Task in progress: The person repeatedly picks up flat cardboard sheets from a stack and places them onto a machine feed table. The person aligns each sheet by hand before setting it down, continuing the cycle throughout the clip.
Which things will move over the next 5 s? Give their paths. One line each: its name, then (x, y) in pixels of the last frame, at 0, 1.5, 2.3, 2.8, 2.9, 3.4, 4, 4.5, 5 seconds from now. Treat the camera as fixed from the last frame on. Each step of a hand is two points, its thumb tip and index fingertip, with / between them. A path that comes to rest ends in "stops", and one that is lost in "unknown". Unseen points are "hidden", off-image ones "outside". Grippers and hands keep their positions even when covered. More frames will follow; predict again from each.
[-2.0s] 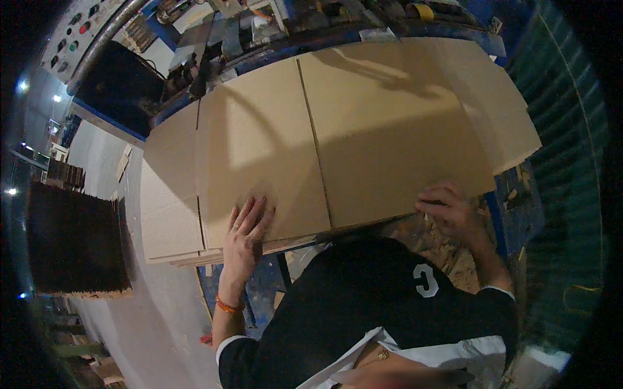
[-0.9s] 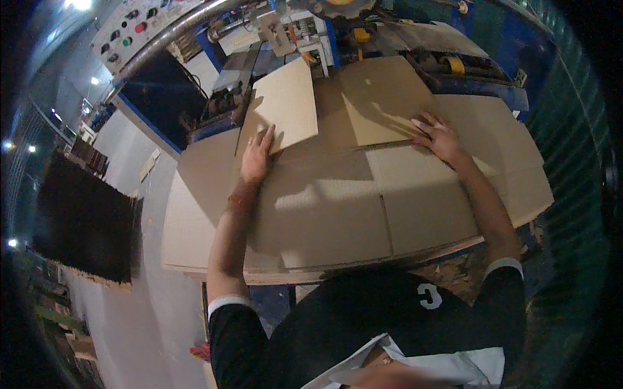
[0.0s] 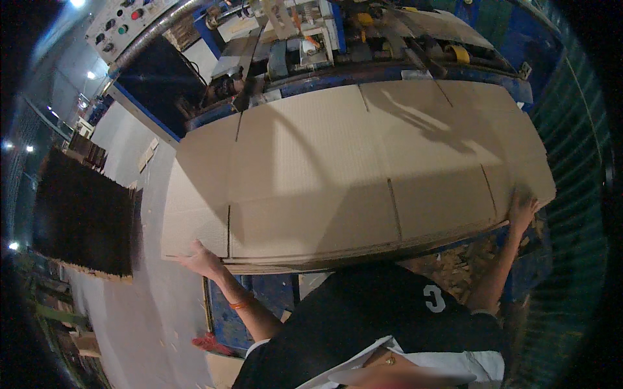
slotted brown cardboard sheet: (346, 165) (363, 173) (368, 165) (366, 162) (361, 161) (359, 142) (334, 82) (266, 49) hidden
slotted brown cardboard sheet: hidden hidden hidden hidden hidden (364, 240) (364, 240) (314, 177) (340, 158)
left hand: (192, 238)/(177, 246) (272, 249)/(288, 229) (235, 147)/(231, 145) (240, 151)/(230, 146) (248, 166)/(233, 150) (295, 231)/(290, 195) (298, 124)/(277, 90) (211, 226)/(185, 238) (186, 233)/(167, 239)
right hand: (516, 192)/(530, 189) (455, 241)/(446, 230) (472, 120)/(476, 124) (463, 123)/(472, 121) (467, 143)/(473, 127) (460, 208)/(465, 161) (447, 124)/(447, 103) (476, 122)/(477, 112) (554, 157)/(554, 149)

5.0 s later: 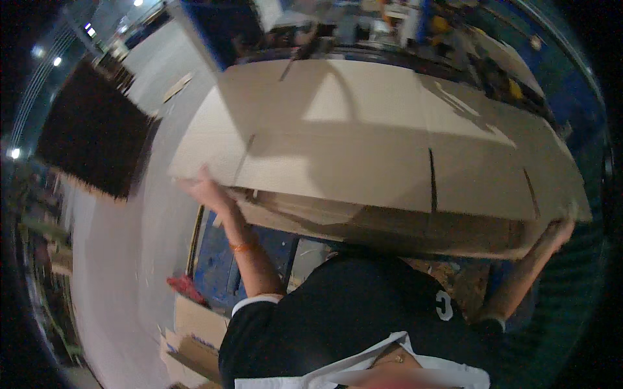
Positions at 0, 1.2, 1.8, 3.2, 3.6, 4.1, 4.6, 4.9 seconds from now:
slotted brown cardboard sheet: (385, 136) (412, 146) (408, 151) (416, 133) (409, 113) (400, 82) (401, 45) (401, 45)
slotted brown cardboard sheet: (380, 226) (380, 226) (380, 226) (380, 226) (380, 226) (380, 226) (380, 226) (389, 148)
left hand: (206, 164)/(184, 164) (301, 195)/(324, 172) (281, 108)/(276, 106) (317, 147)/(303, 117) (322, 167)/(335, 139) (341, 112)/(352, 91) (293, 115)/(264, 93) (223, 167)/(197, 174)
right hand: (567, 212)/(569, 205) (451, 231)/(456, 202) (385, 100)/(371, 113) (457, 242)/(467, 195) (465, 222)/(478, 180) (472, 149)/(477, 130) (505, 183)/(513, 169) (531, 234)/(541, 232)

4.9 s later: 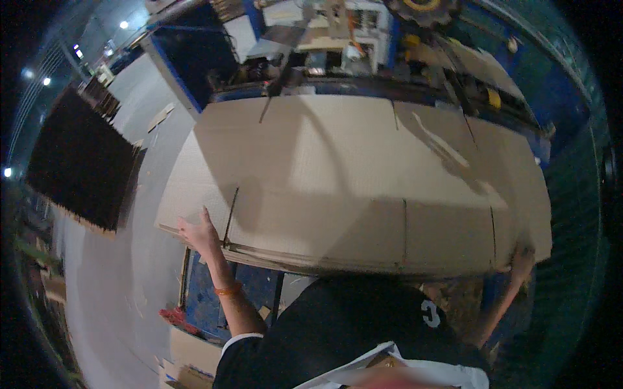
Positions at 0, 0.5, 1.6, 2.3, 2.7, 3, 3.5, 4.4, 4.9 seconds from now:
slotted brown cardboard sheet: (365, 180) (417, 195) (394, 136) (345, 63) hidden hidden hidden hidden hidden
slotted brown cardboard sheet: hidden (356, 260) (356, 260) (356, 260) (360, 185) (365, 174) (372, 192) (377, 182) (379, 174)
left hand: (201, 209)/(177, 216) (157, 204)/(158, 199) (287, 176)/(303, 150) (225, 171)/(189, 171) (194, 208)/(170, 205) (151, 209)/(150, 203) (240, 239)/(239, 214) (288, 240)/(307, 220) (292, 233)/(298, 206)
right hand: (520, 245)/(531, 241) (553, 233)/(558, 226) (438, 209)/(442, 174) (499, 206)/(507, 190) (533, 240)/(538, 240) (545, 237)/(546, 234) (490, 273)/(494, 254) (427, 271)/(423, 254) (438, 207)/(432, 198)

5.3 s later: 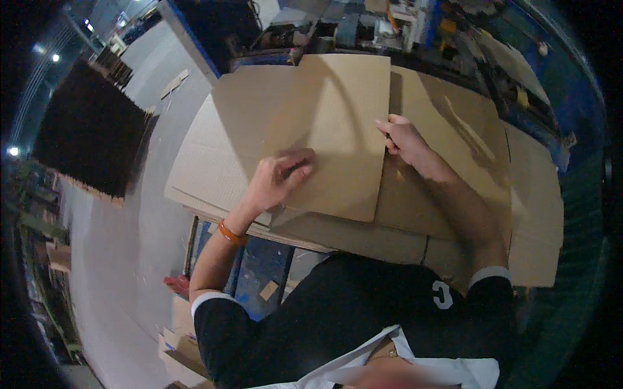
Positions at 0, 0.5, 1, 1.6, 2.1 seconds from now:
slotted brown cardboard sheet: (394, 151) (391, 147) (397, 152) (403, 151) (407, 113)
left hand: (302, 167)/(303, 151) (293, 103)/(285, 111) (296, 107)/(279, 108) (318, 213)/(319, 162) (328, 156)/(332, 120)
right hand: (376, 117)/(382, 128) (380, 129)/(386, 135) (397, 128)/(409, 142) (465, 252)/(482, 211) (476, 199)/(484, 171)

